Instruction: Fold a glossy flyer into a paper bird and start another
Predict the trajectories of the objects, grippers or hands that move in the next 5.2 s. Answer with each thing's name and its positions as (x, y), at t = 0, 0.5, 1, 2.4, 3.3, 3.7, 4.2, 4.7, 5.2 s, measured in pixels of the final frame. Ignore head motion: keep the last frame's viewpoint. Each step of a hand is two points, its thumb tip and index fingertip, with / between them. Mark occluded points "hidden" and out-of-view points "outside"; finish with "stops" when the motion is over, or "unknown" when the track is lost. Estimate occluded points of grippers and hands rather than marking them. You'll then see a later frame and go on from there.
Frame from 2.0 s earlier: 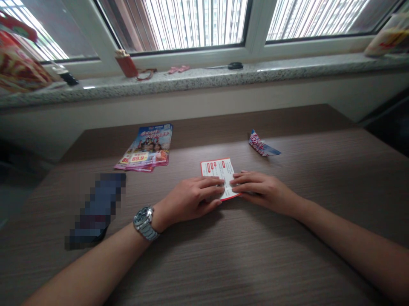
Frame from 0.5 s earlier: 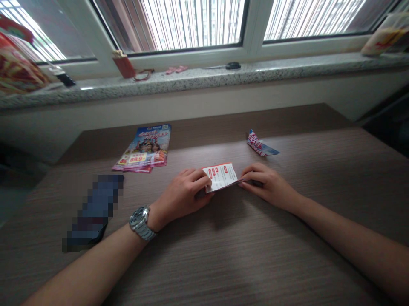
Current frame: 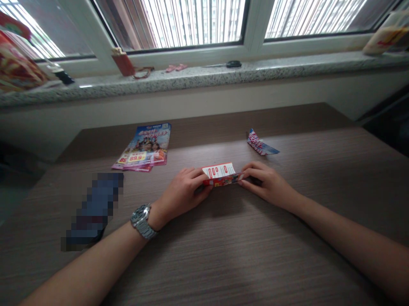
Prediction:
red and white folded glossy flyer: (220, 176) (222, 175) (223, 177) (223, 180) (224, 182) (224, 182) (222, 184) (223, 187) (223, 187)
left hand: (211, 187)/(215, 181) (211, 183)/(213, 165) (211, 182)/(214, 163) (214, 185)/(219, 169) (214, 184)/(218, 171) (214, 184)/(217, 174) (214, 180)/(216, 175) (215, 182)/(219, 176) (215, 182)/(219, 176)
right hand: (241, 183)/(239, 183) (240, 182)/(241, 186) (240, 183)/(242, 187) (234, 179)/(230, 168) (234, 180)/(235, 170) (235, 181)/(232, 170) (236, 179)/(232, 164) (235, 177)/(235, 177) (235, 178)/(235, 178)

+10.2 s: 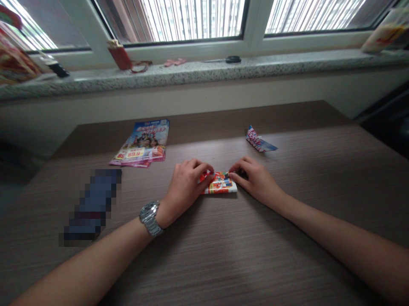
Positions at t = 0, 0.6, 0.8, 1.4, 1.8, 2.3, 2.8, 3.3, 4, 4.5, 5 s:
left hand: (213, 176)/(213, 173) (215, 178)/(218, 175) (215, 179)/(218, 175) (215, 178)/(217, 175) (215, 183)/(224, 179) (215, 190)/(228, 183) (212, 194)/(227, 185) (215, 194)/(228, 183) stops
right hand: (230, 174)/(230, 175) (231, 174)/(231, 176) (233, 177)/(227, 175) (232, 192)/(224, 183) (231, 196)/(222, 184) (232, 193)/(221, 184) (239, 182)/(227, 179) (241, 183)/(229, 176) (244, 198)/(229, 190) (243, 202)/(227, 193) (241, 195)/(228, 183)

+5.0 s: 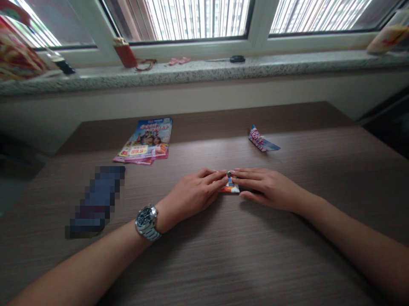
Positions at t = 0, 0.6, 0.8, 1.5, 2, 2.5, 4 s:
right hand: (243, 194)/(230, 182) (238, 190)/(231, 186) (237, 190)/(232, 187) (236, 192)/(232, 187) (236, 192)/(231, 186) (237, 189)/(229, 181) (241, 181)/(232, 175)

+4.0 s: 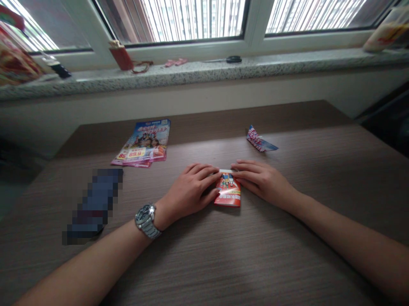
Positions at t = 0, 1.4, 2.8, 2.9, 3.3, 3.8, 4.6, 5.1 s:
right hand: (239, 182)/(231, 176) (239, 188)/(231, 178) (243, 186)/(231, 174) (239, 186)/(229, 171) (238, 182)/(228, 170) (245, 181)/(234, 170) (238, 168)/(238, 169) (237, 170)/(238, 171)

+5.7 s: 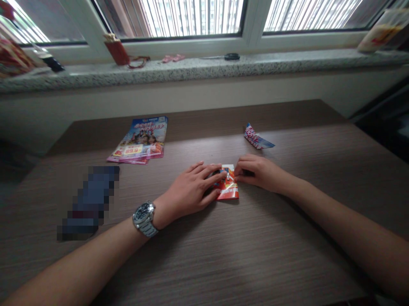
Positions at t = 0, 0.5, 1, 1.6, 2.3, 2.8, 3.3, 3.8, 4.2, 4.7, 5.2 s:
right hand: (234, 178)/(237, 179) (236, 190)/(242, 190) (240, 198)/(242, 197) (235, 169)/(237, 171) (235, 180)/(240, 180) (238, 194)/(245, 194) (239, 196)/(243, 195) (237, 175)/(237, 176) (235, 170)/(237, 171) (235, 164)/(237, 167) (235, 171)/(226, 169)

